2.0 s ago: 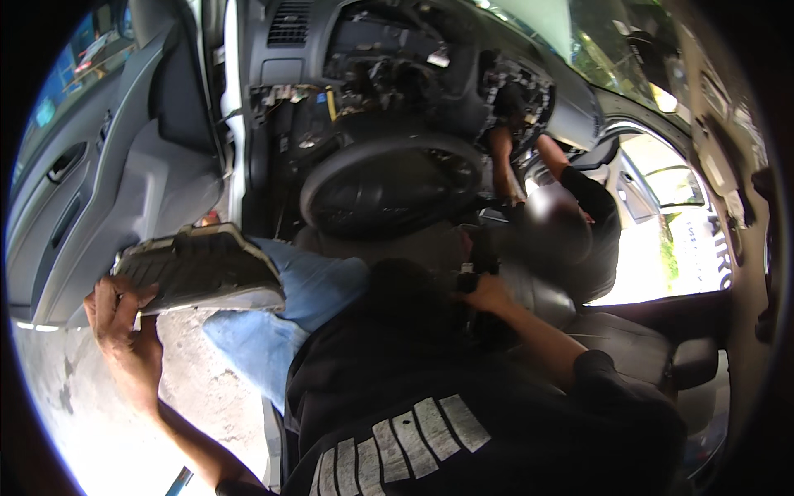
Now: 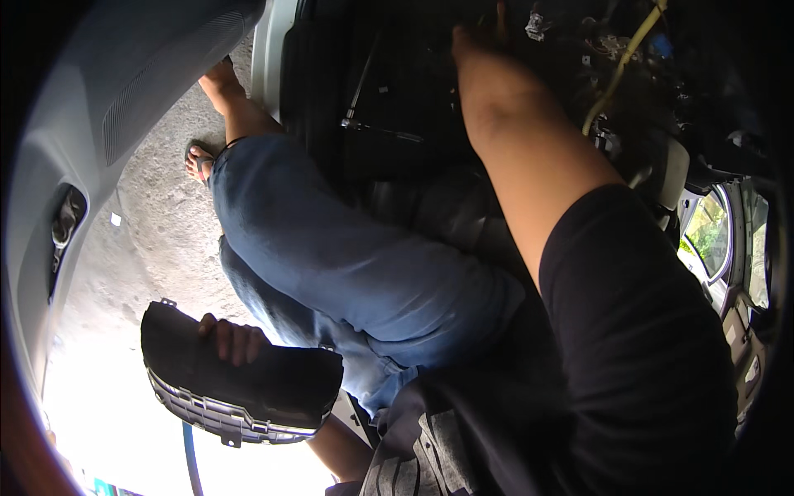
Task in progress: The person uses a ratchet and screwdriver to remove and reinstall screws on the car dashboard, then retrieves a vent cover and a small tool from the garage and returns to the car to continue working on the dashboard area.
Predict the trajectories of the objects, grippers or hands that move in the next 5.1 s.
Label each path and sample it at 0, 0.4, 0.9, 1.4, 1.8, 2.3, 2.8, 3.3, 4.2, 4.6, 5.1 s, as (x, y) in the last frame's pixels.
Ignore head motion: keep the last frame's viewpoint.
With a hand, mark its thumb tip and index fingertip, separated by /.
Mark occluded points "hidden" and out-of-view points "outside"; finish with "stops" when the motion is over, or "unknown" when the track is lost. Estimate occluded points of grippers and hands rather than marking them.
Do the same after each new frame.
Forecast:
black instrument cluster: (241, 377) (234, 380) (232, 377) (228, 373) (229, 373) (232, 400) hidden hidden hidden hidden hidden
wooden paintbrush with red tip: (501, 22) (501, 22) (501, 22) (501, 22) (475, 10) outside outside (188, 495) (278, 449) (292, 408) (275, 408)
left hand: (198, 341)/(205, 328) (189, 350)/(202, 334) (190, 346)/(205, 331) (192, 339)/(205, 324) (194, 336)/(211, 323) (186, 381)/(198, 346) unknown
right hand: (443, 16)/(448, 19) (468, 17)/(472, 19) (474, 9)/(478, 12) (482, 3)/(485, 6) outside/(480, 1) outside (281, 12)/(305, 11) outside outside (303, 476)/(294, 480) (292, 472)/(282, 465)

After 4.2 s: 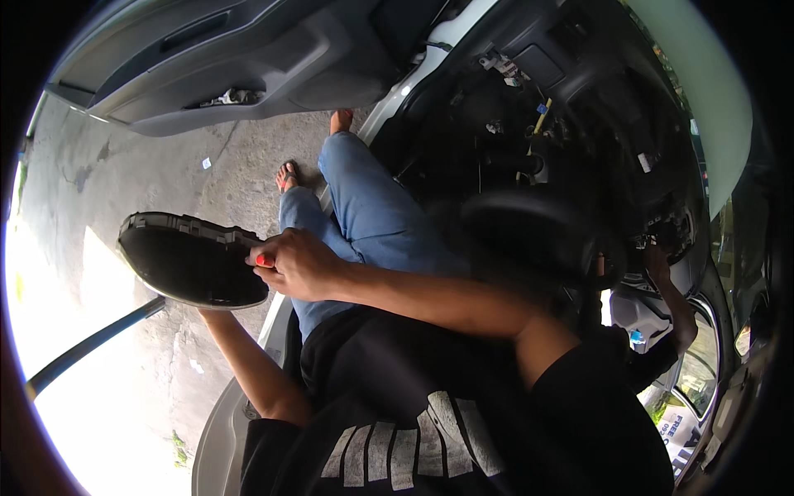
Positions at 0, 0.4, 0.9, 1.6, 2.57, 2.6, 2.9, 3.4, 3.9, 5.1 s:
wooden paintbrush with red tip: (257, 258) (277, 262) (268, 258) (311, 252) (279, 205) (274, 211) (254, 148) (206, 132) (291, 242) (318, 294)
right hand: (222, 258)/(227, 254) (262, 269)/(255, 261) (251, 271)/(249, 264) (281, 252)/(279, 243) (267, 232)/(277, 227) (264, 237)/(276, 232) (238, 187)/(238, 176) (177, 161)/(193, 148) (275, 255)/(268, 247) (296, 299)/(290, 281)

